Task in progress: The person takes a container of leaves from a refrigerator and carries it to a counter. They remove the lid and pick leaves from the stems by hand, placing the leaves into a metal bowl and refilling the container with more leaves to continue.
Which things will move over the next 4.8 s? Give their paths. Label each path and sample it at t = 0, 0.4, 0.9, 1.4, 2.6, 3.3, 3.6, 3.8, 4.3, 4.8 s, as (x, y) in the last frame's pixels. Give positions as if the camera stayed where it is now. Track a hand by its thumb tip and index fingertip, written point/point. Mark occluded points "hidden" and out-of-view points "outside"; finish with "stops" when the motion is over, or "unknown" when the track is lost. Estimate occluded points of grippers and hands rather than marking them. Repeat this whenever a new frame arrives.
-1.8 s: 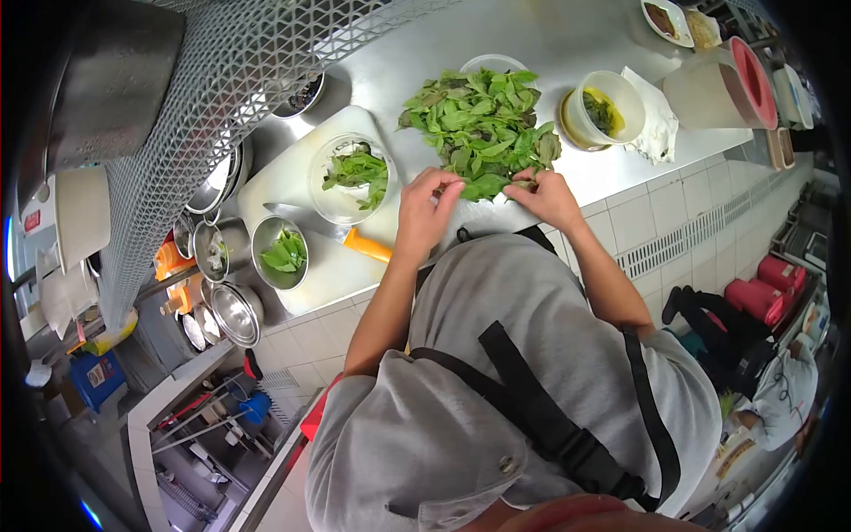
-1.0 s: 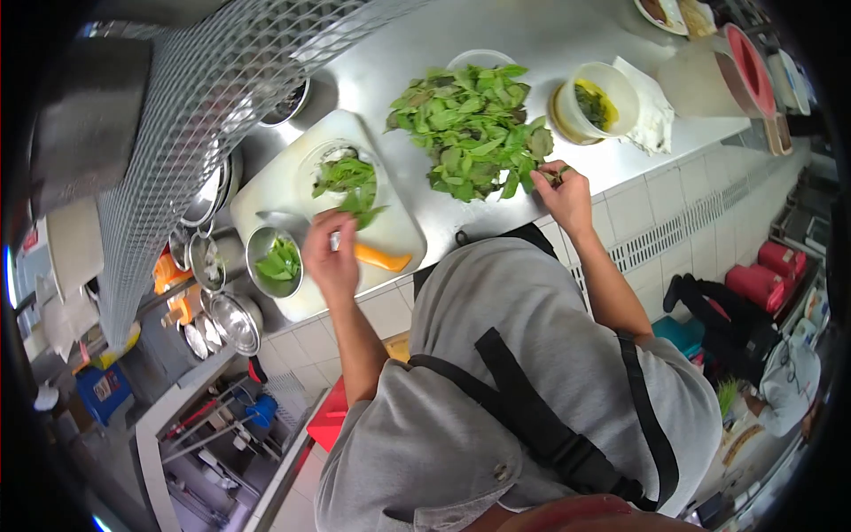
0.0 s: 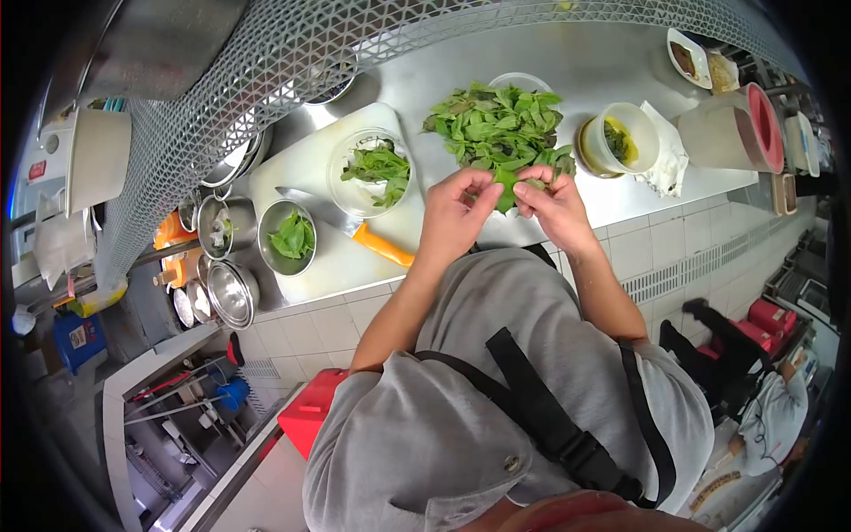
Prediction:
basil sprig: hidden hidden hidden hidden hidden hidden hidden hidden (501, 128) (484, 145)
left hand: (493, 189)/(487, 180) (261, 243)/(256, 244) (478, 128)/(476, 117) (459, 143)/(452, 131) (416, 153)/(416, 141) (471, 125)/(473, 115) (464, 125)/(463, 119) (467, 128)/(467, 119) (492, 137)/(489, 105) (465, 142)/(467, 125)
right hand: (519, 182)/(518, 177) (544, 190)/(554, 186) (538, 192)/(548, 183) (542, 198)/(551, 196) (534, 164)/(517, 152) (528, 221)/(523, 208) (515, 126)/(511, 118) (499, 115)/(487, 110) (516, 118)/(508, 111) (494, 136)/(488, 133)

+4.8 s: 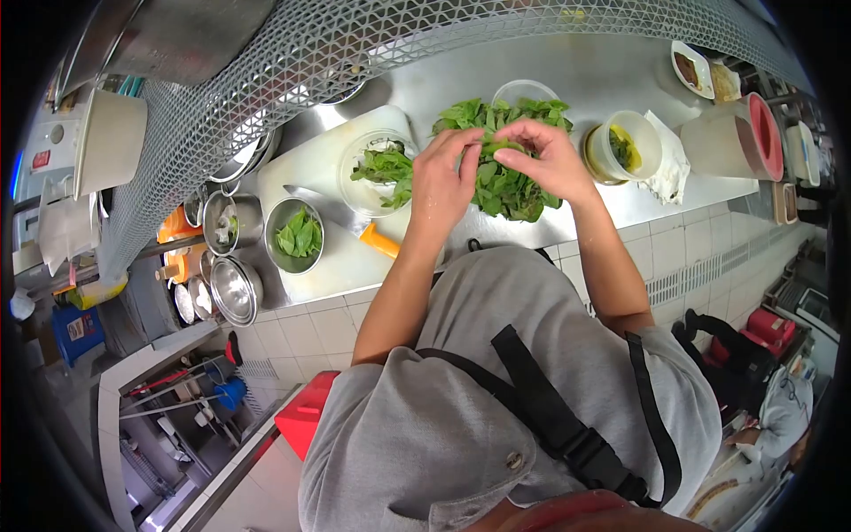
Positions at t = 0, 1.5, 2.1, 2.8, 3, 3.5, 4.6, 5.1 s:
basil sprig: (495, 148) (292, 253) (283, 253) (276, 250) (279, 233) (262, 240) (290, 248) (390, 200)
left hand: (476, 145)/(479, 128) (273, 251)/(275, 242) (272, 248)/(272, 241) (269, 250)/(265, 245) (246, 241)/(245, 236) (256, 244)/(253, 227) (288, 251)/(287, 239) (341, 242)/(341, 229)
right hand: (504, 140)/(498, 136) (289, 241)/(288, 237) (283, 242)/(280, 238) (284, 251)/(290, 248) (283, 242)/(287, 236) (266, 240)/(263, 229) (295, 254)/(300, 248) (408, 195)/(404, 188)

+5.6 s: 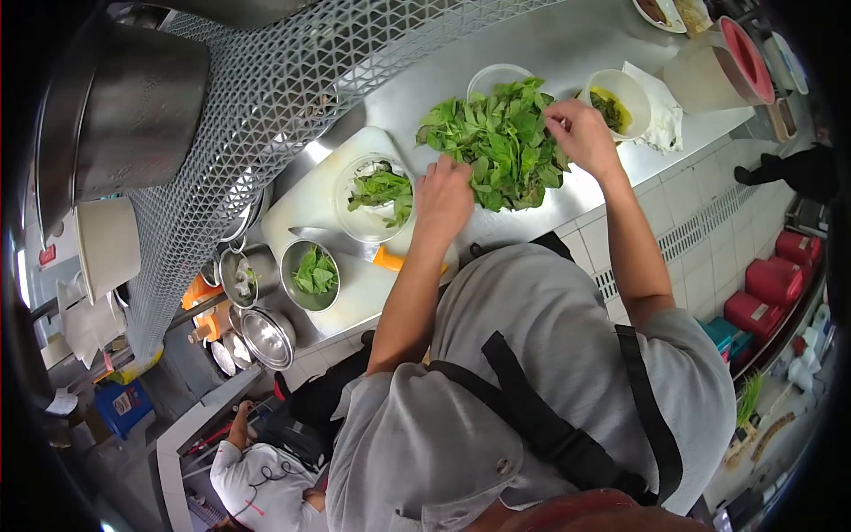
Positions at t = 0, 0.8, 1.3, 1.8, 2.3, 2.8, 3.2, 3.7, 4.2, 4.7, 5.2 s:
small metal bowl of picked leaves: (310, 275) (310, 275) (310, 275) (310, 275) (310, 275) (292, 297) (262, 326) (259, 302) (377, 218) stops
clear plastic container with stems: (374, 197) (374, 197) (374, 197) (374, 197) (374, 197) (368, 196) (318, 219) (290, 225) stops
knife with orange handle: (372, 253) (372, 253) (372, 253) (372, 253) (372, 253) (372, 253) (372, 253) (350, 274) stops
large basil leaf: hidden (530, 116) (504, 166) (334, 239) hidden hidden hidden hidden hidden hidden hidden
left hand: (469, 182)/(468, 172) (455, 156)/(453, 154) (478, 165)/(487, 159) (330, 242)/(319, 237) (283, 296)/(276, 304) (287, 323)/(291, 329) (260, 347)/(264, 352) (251, 320)/(250, 318) (352, 241)/(342, 244) (499, 217)/(493, 192) (382, 221)/(366, 219)
right hand: (551, 118)/(548, 110) (547, 107)/(549, 109) (526, 161)/(526, 154) (528, 133)/(521, 125) (534, 143)/(533, 141) (396, 187)/(407, 182) (334, 203)/(346, 204) (393, 293)/(371, 278) (485, 227)/(489, 216) (515, 211)/(518, 205) (488, 176)/(486, 175)

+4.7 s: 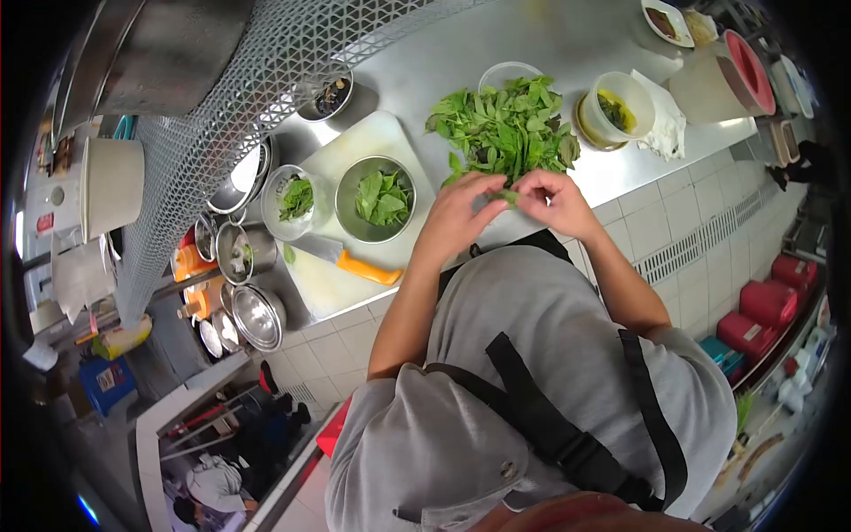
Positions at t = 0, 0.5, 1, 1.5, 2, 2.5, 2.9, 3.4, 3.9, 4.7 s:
left hand: (503, 201)/(499, 176) (386, 199)/(371, 195) (480, 179)/(477, 171) (485, 176)/(490, 161) (465, 185)/(470, 174) (506, 170)/(510, 156) (550, 168)/(546, 155) (484, 158)/(474, 136) (347, 194)/(346, 193) (519, 149)/(503, 128)
right hand: (519, 198)/(521, 192) (494, 165)/(492, 164) (551, 136)/(544, 126) (561, 144)/(550, 128) (557, 133)/(547, 128) (575, 176)/(583, 175) (566, 195)/(577, 196) (560, 186)/(563, 182) (556, 140)/(558, 135) (533, 125)/(538, 125)

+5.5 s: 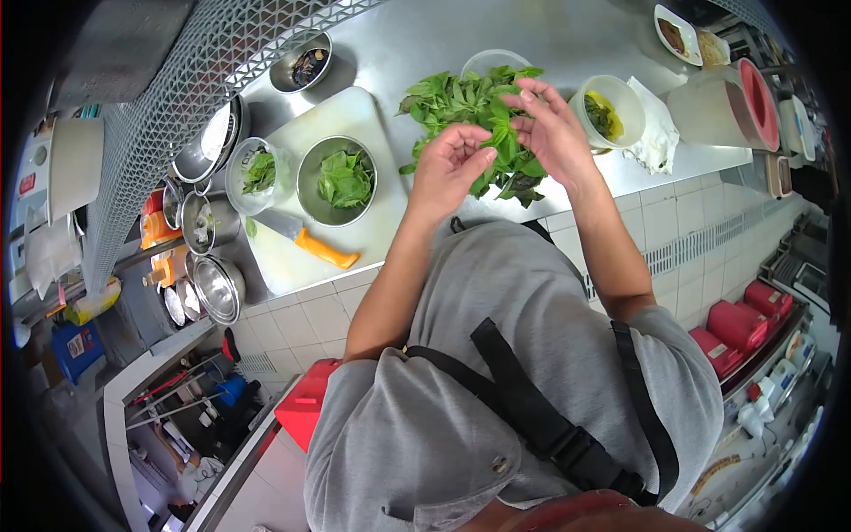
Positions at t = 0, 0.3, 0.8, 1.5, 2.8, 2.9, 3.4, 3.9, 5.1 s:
basil sprig: (503, 136) (486, 124) (481, 148) (465, 157) hidden hidden hidden hidden hidden
left hand: (491, 151)/(488, 133) (482, 147)/(476, 133) (468, 148)/(460, 130) (451, 162)/(448, 155) (492, 162)/(488, 145) (508, 172)/(504, 152) (491, 160)/(485, 151) (326, 172)/(306, 165) (452, 156)/(438, 128)
right hand: (524, 91)/(520, 88) (503, 125)/(504, 127) (499, 139)/(496, 140) (474, 149)/(475, 150) (544, 164)/(546, 158) (539, 161)/(541, 158) (518, 159)/(518, 154) (521, 175)/(518, 163) (506, 180)/(497, 163)

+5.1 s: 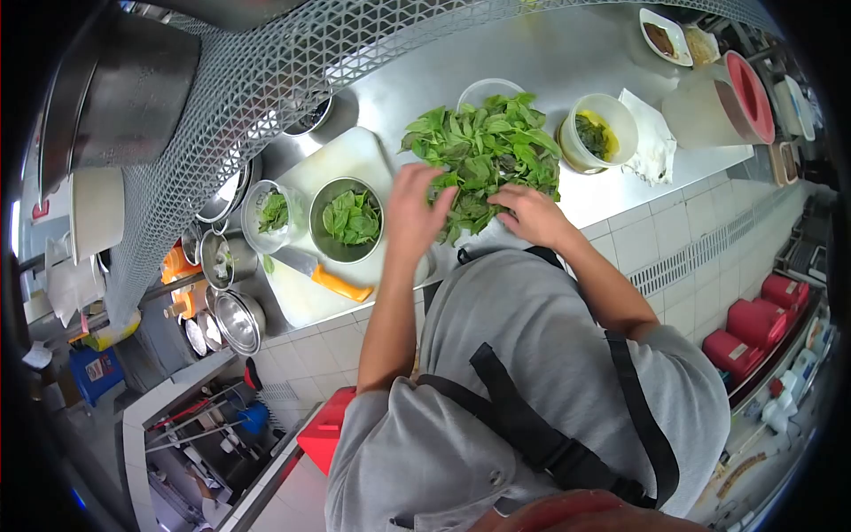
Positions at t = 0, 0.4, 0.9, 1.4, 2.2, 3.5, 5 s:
left hand: (450, 192)/(435, 166) (472, 201)/(472, 191) (481, 161)/(477, 166) (470, 166)/(463, 165) (439, 183)/(439, 176) (445, 200)/(446, 193) (440, 214)/(431, 210)
right hand: (505, 210)/(495, 193) (546, 151)/(542, 134) (526, 173)/(519, 165) (531, 159)/(527, 153) (473, 180)/(461, 170) (493, 206)/(484, 198) (481, 244)/(482, 235)

